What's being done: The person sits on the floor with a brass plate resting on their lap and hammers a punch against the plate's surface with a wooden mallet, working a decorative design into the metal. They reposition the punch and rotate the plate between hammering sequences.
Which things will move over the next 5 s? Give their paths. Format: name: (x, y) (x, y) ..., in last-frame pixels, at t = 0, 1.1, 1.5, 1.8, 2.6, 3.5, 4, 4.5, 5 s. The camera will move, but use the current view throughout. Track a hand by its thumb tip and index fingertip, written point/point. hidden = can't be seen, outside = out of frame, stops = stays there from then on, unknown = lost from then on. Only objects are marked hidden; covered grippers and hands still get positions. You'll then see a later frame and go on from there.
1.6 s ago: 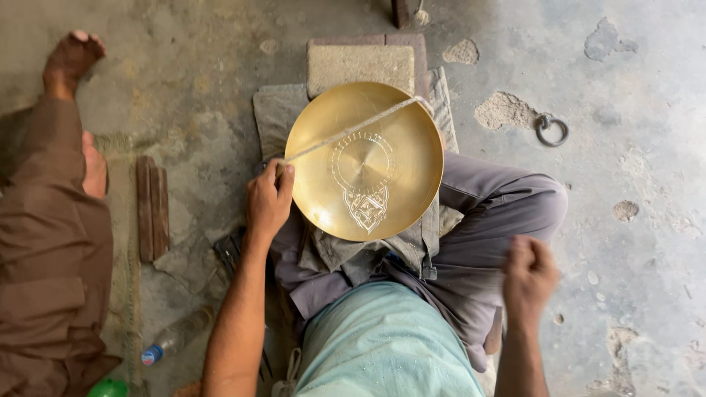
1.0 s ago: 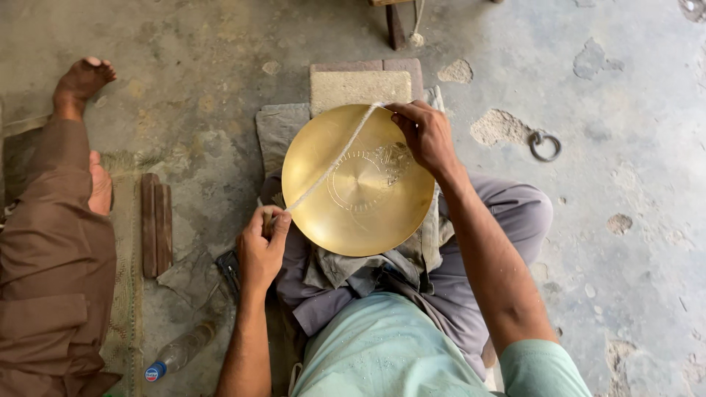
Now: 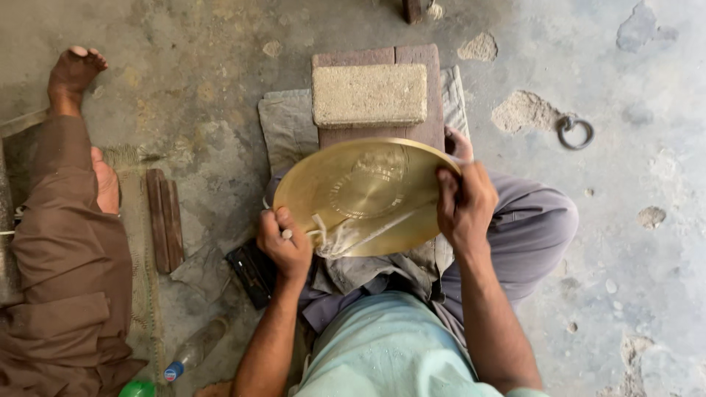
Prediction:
round engraved brass plate: (366, 196) (384, 186) stops
white knotted rope: (370, 235) (384, 223) (393, 222) (378, 178) stops
metal punch: (287, 234) (368, 82) (286, 213) (282, 223) (254, 177) (421, 110) (428, 116) (378, 98) (355, 109)
wooden mallet stick: hidden hidden hidden hidden hidden (586, 195) (503, 126) (558, 157) (541, 113)
beige stone block: (370, 95) (389, 99) (369, 96) stops
left hand: (286, 200)/(287, 205) (393, 66)/(399, 71) (292, 177)/(293, 174) (289, 198)/(286, 201) (276, 176)/(267, 179) (411, 127)/(419, 97) (401, 122)/(426, 103) (396, 110)/(388, 98) (375, 113)/(361, 105)
right hand: (443, 167)/(448, 154) (449, 150)/(450, 148) (491, 147)/(478, 164) (467, 104)/(467, 113) (489, 267)/(509, 265) (544, 217)/(568, 208) (519, 151)/(532, 130) (513, 175)/(535, 165) (517, 158)/(539, 135)

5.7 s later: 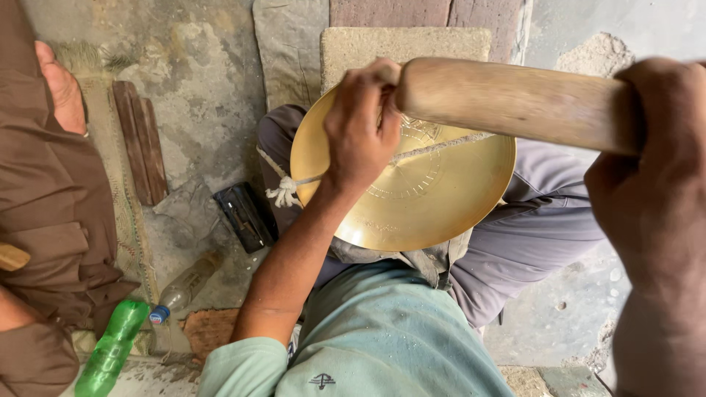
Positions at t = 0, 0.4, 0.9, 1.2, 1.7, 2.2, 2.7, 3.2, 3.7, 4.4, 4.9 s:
metal punch: (386, 77) (491, 83) (504, 91) (500, 92) (498, 91) (495, 94) (496, 89) (486, 90) (489, 96) (485, 99) (484, 93)
wooden mallet stick: (535, 105) (635, 148) (667, 154) (603, 124) (664, 157) (563, 129) (564, 132) (566, 131) (646, 150) (550, 137) (553, 127)
left hand: (406, 86)/(396, 67) (465, 100)/(493, 67) (459, 95)/(494, 73) (455, 94)/(488, 74) (454, 92)/(490, 71) (453, 97)/(489, 73) (451, 94)/(485, 73) (447, 93)/(483, 72) (447, 91)/(483, 77) (448, 96)/(479, 78) (443, 92)/(474, 76)
right hand: (640, 141)/(630, 104) (567, 183)/(620, 167) (587, 185)/(661, 152) (594, 174)/(610, 135) (598, 177)/(649, 139) (578, 174)/(623, 137) (579, 173)/(606, 152) (597, 179)/(644, 136) (577, 167)/(634, 142) (572, 178)/(600, 148) (576, 163)/(615, 135)

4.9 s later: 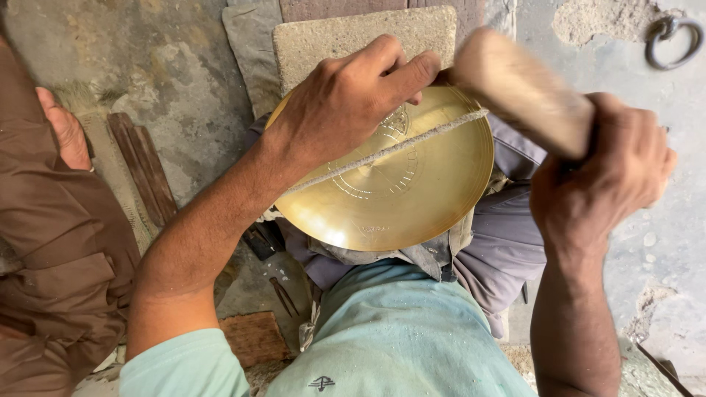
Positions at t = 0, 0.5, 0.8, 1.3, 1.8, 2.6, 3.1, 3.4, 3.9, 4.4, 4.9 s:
metal punch: (445, 77) (441, 80) (445, 77) (440, 78) (441, 84) (437, 84) (438, 84) (378, 70) (418, 71) (429, 70) (421, 67)
wooden mallet stick: (534, 99) (542, 109) (633, 109) (646, 116) (632, 137) (628, 109) (528, 108) (570, 123) (622, 95) (563, 93) (652, 96)
left hand: (402, 82)/(429, 61) (404, 87)/(434, 62) (403, 81)/(433, 61) (396, 79)/(423, 63) (403, 86)/(428, 65) (391, 84)/(418, 71) (400, 83)/(422, 65) (395, 81)/(388, 42) (399, 82)/(417, 56) (397, 79)/(430, 51) (390, 75)/(415, 51)
right hand: (565, 136)/(604, 100) (583, 139)/(626, 105) (563, 132)/(598, 99) (570, 122)/(615, 97) (571, 128)/(612, 105) (603, 123)/(601, 114) (560, 146)/(576, 121) (525, 169)/(564, 159) (565, 164)/(635, 124) (592, 141)/(616, 91) (606, 151)/(647, 75)

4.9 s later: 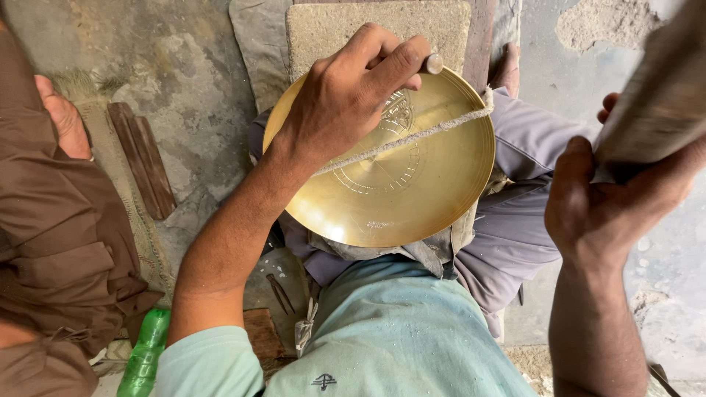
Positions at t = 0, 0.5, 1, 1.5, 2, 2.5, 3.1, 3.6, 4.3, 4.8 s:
metal punch: (431, 64) (435, 59) (449, 67) (423, 57) (405, 57) (413, 70) (413, 54) (395, 58) (394, 54) (394, 51)
wooden mallet stick: (656, 99) (638, 111) (579, 65) (569, 55) (525, 54) (664, 93) (534, 37) (673, 37) (513, 50) (520, 20)
left hand: (400, 72)/(426, 48) (411, 73)/(426, 44) (422, 75)/(442, 54) (394, 72)/(414, 40) (403, 68)/(404, 40) (406, 78)/(406, 53) (407, 69)/(408, 42) (400, 68)/(388, 45) (393, 70)/(387, 47) (395, 67)/(387, 38)
right hand: (609, 153)/(653, 79) (601, 136)/(664, 76) (648, 112)/(658, 71) (621, 109)/(625, 67) (624, 92)/(624, 50) (639, 94)/(640, 48) (638, 76)/(639, 27) (635, 70)/(638, 26) (636, 56)/(632, 22) (627, 51)/(623, 17)

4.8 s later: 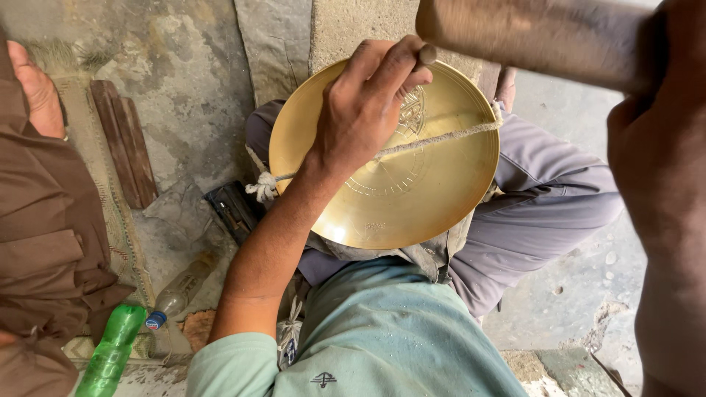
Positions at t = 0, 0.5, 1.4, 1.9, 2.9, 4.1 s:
metal punch: (425, 55) (416, 57) (404, 62) (405, 65) (397, 57) (277, 137)
wooden mallet stick: (546, 39) (672, 55) (503, 29) (562, 29) (575, 25) (481, 88)
left hand: (422, 72)/(422, 42) (424, 71)/(416, 45) (417, 71)/(408, 39) (410, 74)/(406, 51) (410, 70)/(400, 57) (311, 139)/(293, 133)
right hand: (642, 78)/(645, 46) (641, 71)/(644, 31) (606, 54)/(619, 0) (579, 62)/(589, 15) (598, 65)/(586, 16) (475, 145)/(518, 99)

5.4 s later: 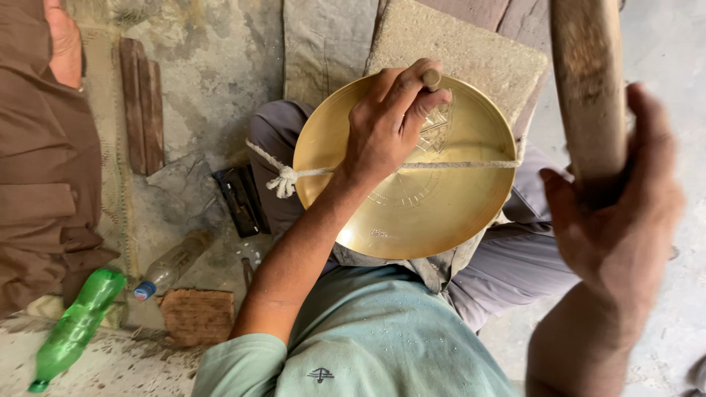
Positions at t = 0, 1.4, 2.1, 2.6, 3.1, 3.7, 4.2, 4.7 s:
wooden mallet stick: (590, 99) (471, 69) (491, 52) (470, 62) (458, 60) (463, 55) (466, 72) (478, 69)
left hand: (445, 93)/(434, 65) (436, 93)/(432, 80) (439, 90)/(431, 81) (437, 92)/(430, 77) (439, 94)/(430, 78) (439, 92)/(427, 79) (434, 91)/(419, 81) (429, 90)/(416, 78)
right hand: (555, 180)/(635, 115) (603, 109)/(579, 52) (602, 105)/(575, 60) (612, 109)/(591, 59) (605, 102)/(582, 54) (603, 108)/(584, 67) (600, 82)/(588, 63) (606, 86)/(594, 67)

